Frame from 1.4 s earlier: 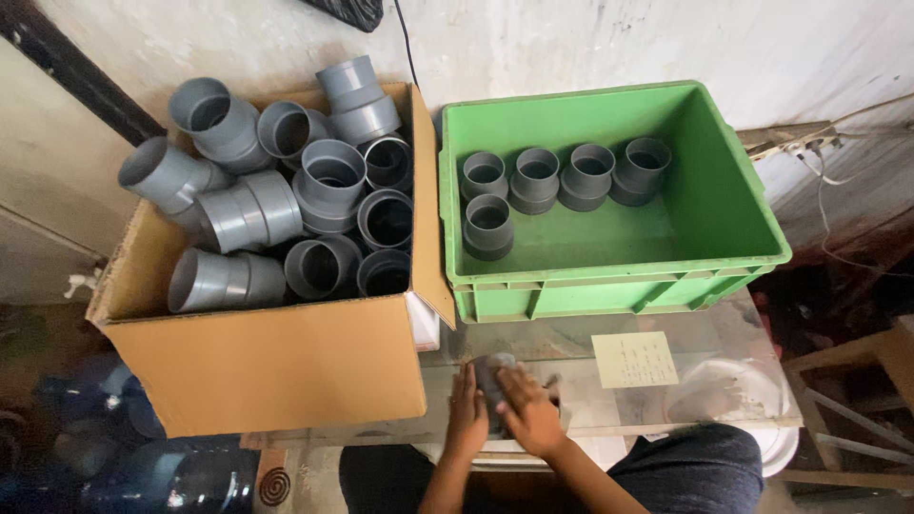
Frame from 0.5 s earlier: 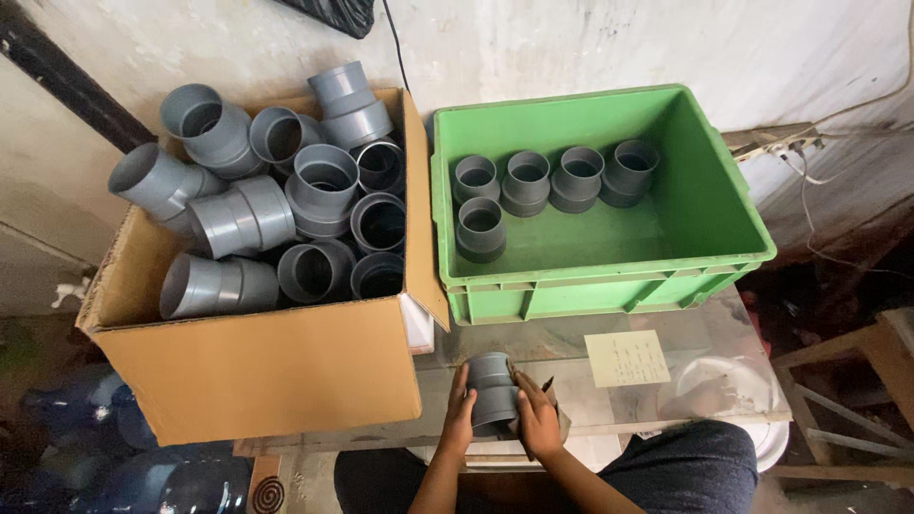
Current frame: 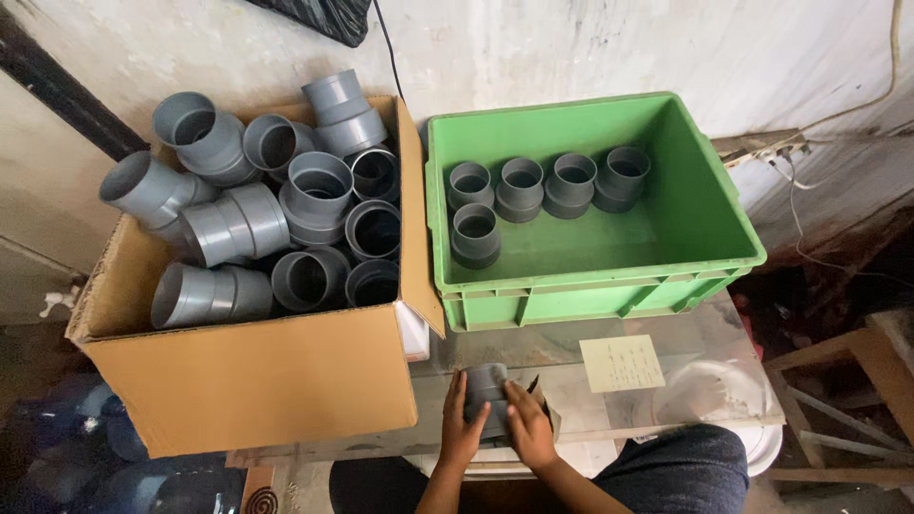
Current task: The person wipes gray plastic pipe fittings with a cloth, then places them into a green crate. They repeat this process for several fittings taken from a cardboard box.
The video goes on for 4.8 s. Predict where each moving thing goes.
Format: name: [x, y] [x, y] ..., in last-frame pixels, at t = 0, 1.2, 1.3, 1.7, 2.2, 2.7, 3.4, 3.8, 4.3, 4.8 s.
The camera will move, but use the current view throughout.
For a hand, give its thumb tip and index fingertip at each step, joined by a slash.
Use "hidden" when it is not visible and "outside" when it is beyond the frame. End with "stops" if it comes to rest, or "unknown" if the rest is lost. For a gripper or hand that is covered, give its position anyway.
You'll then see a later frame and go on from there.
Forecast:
left hand: [488, 402]/[464, 370] [476, 398]/[474, 372] [481, 399]/[465, 371] [473, 402]/[473, 368] [478, 397]/[457, 367] [499, 404]/[486, 370] [492, 411]/[471, 372] [493, 395]/[479, 365] [506, 404]/[477, 369] [494, 406]/[463, 373]
right hand: [509, 406]/[505, 382] [483, 416]/[476, 387] [495, 399]/[486, 372] [487, 417]/[482, 380] [478, 436]/[479, 393] [495, 422]/[491, 389] [514, 388]/[507, 369] [498, 385]/[491, 362] [494, 399]/[489, 370] [546, 407]/[526, 416]

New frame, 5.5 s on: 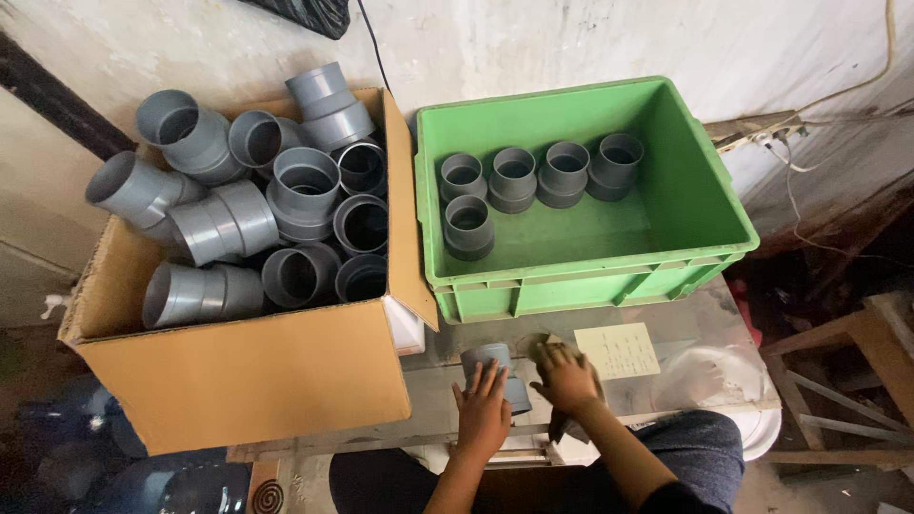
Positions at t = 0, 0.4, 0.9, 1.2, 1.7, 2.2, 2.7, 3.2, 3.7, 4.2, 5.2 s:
brown cloth: [563, 388] [564, 369] [567, 386] [589, 373] [560, 384] [565, 396] [559, 396] [552, 395] [558, 391] stops
left hand: [505, 398]/[507, 370] [515, 413]/[506, 375] [496, 405]/[475, 373] [509, 390]/[503, 374] [482, 388]/[482, 369] [470, 383]/[471, 360] [473, 375]/[476, 366] [467, 382]/[464, 368] [490, 384]/[478, 361] [486, 387]/[470, 364] [488, 394]/[461, 364]
right hand: [531, 385]/[538, 342] [546, 360]/[541, 339] [594, 367]/[596, 358] [583, 372]/[572, 351] [566, 367]/[568, 351] [511, 413]/[508, 380] [500, 435]/[495, 396] [493, 442]/[496, 397] [494, 428]/[490, 386] [502, 407]/[496, 373] [504, 412]/[500, 387]

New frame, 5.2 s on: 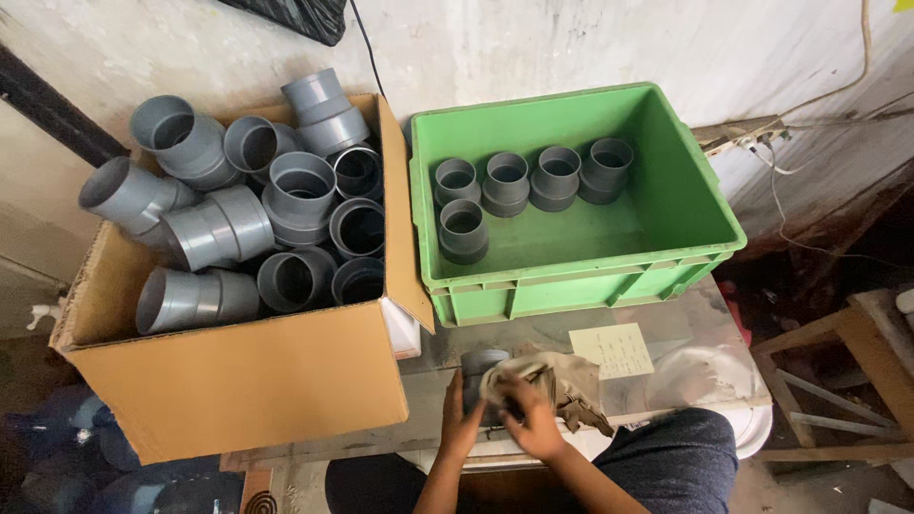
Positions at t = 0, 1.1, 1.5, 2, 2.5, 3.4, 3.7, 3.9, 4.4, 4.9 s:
brown cloth: [554, 388] [558, 395] [555, 393] [550, 400] [627, 385] [553, 392] [553, 396] [556, 395] stops
left hand: [485, 396]/[458, 367] [473, 384]/[447, 385] [472, 384]/[456, 367] [469, 387]/[453, 367] [477, 389]/[459, 368] [477, 388]/[468, 365] [482, 393]/[460, 369] [475, 392]/[456, 369] [488, 383]/[470, 361] [500, 390]/[471, 361]
right hand: [501, 414]/[496, 388] [482, 444]/[475, 408] [487, 436]/[482, 407] [551, 378]/[545, 380] [612, 360]/[596, 361] [493, 406]/[486, 374] [484, 438]/[480, 391] [508, 393]/[507, 368] [499, 389]/[494, 360] [511, 369]/[514, 349]

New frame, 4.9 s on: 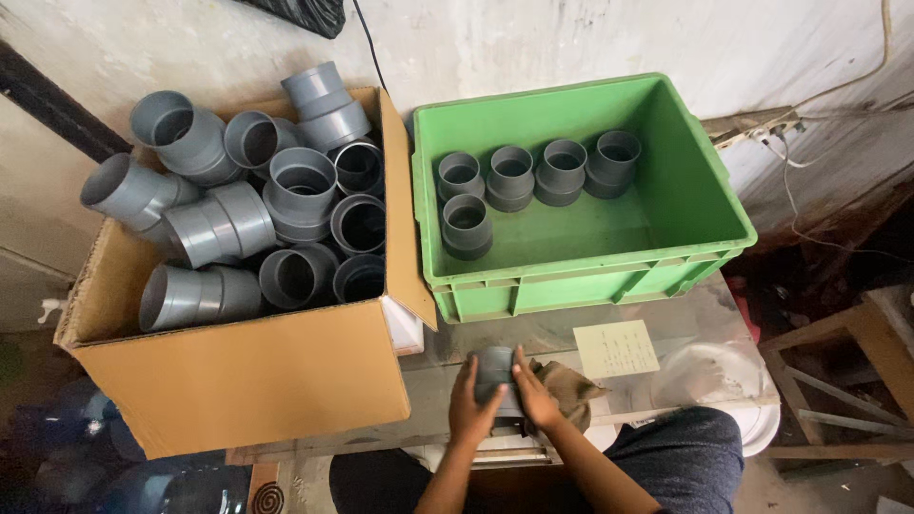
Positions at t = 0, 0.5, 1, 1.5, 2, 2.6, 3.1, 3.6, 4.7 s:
left hand: [504, 386]/[474, 356] [506, 390]/[480, 354] [503, 393]/[494, 356] [489, 387]/[464, 358] [490, 397]/[466, 358] [480, 395]/[463, 364] [485, 379]/[467, 353] [481, 385]/[474, 359] [483, 383]/[479, 357]
right hand: [515, 365]/[518, 345] [506, 376]/[499, 353] [494, 360]/[488, 338] [501, 369]/[493, 347] [508, 368]/[500, 348] [510, 386]/[501, 369] [482, 417]/[487, 374] [481, 434]/[485, 387] [488, 392]/[484, 358]

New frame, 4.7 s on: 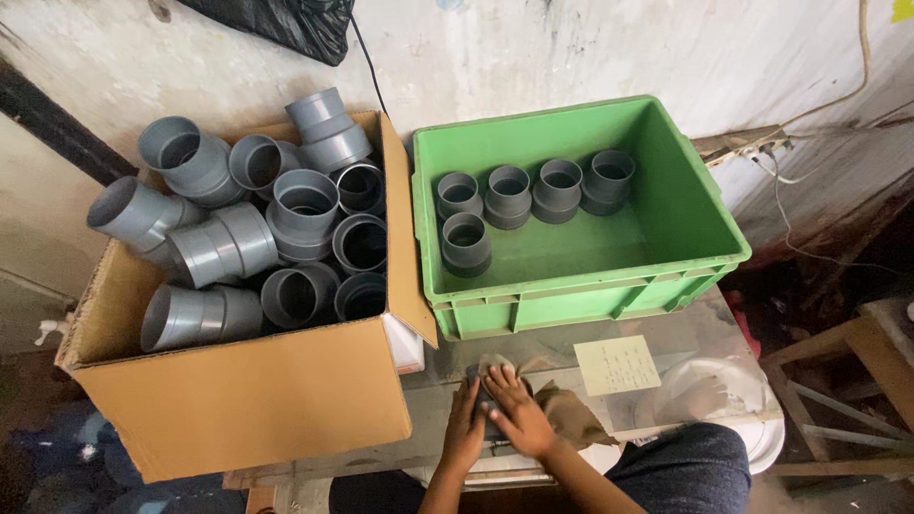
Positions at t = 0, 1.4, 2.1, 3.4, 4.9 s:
left hand: [484, 402]/[479, 376] [462, 404]/[452, 382] [475, 397]/[468, 379] [498, 408]/[479, 373] [481, 409]/[468, 377]
right hand: [489, 412]/[484, 378] [484, 475]/[481, 420] [493, 445]/[494, 405] [493, 406]/[487, 372] [491, 452]/[498, 403]

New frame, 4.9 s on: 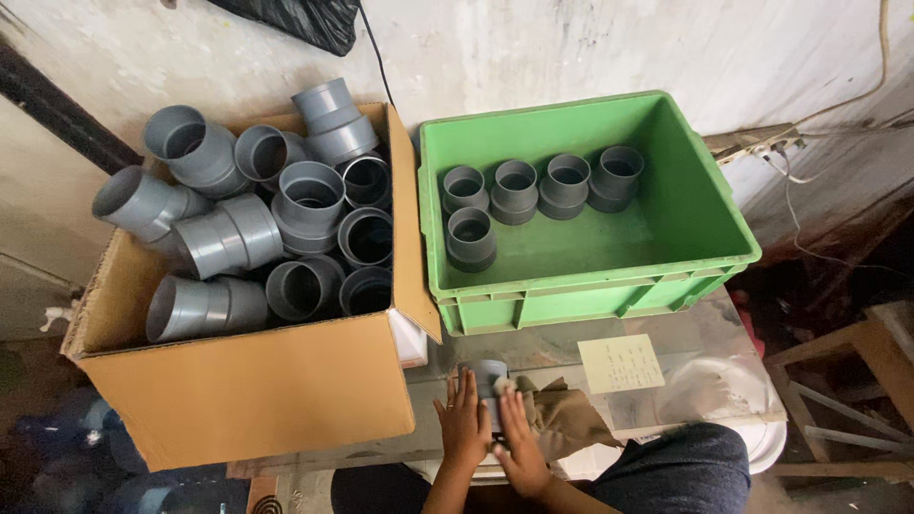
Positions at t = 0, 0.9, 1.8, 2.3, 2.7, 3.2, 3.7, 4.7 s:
right hand: [493, 447]/[501, 398] [492, 431]/[486, 392] [491, 424]/[489, 383] [493, 401]/[483, 370] [498, 409]/[489, 380] [487, 439]/[489, 395] [501, 424]/[503, 385] [484, 411]/[477, 380]

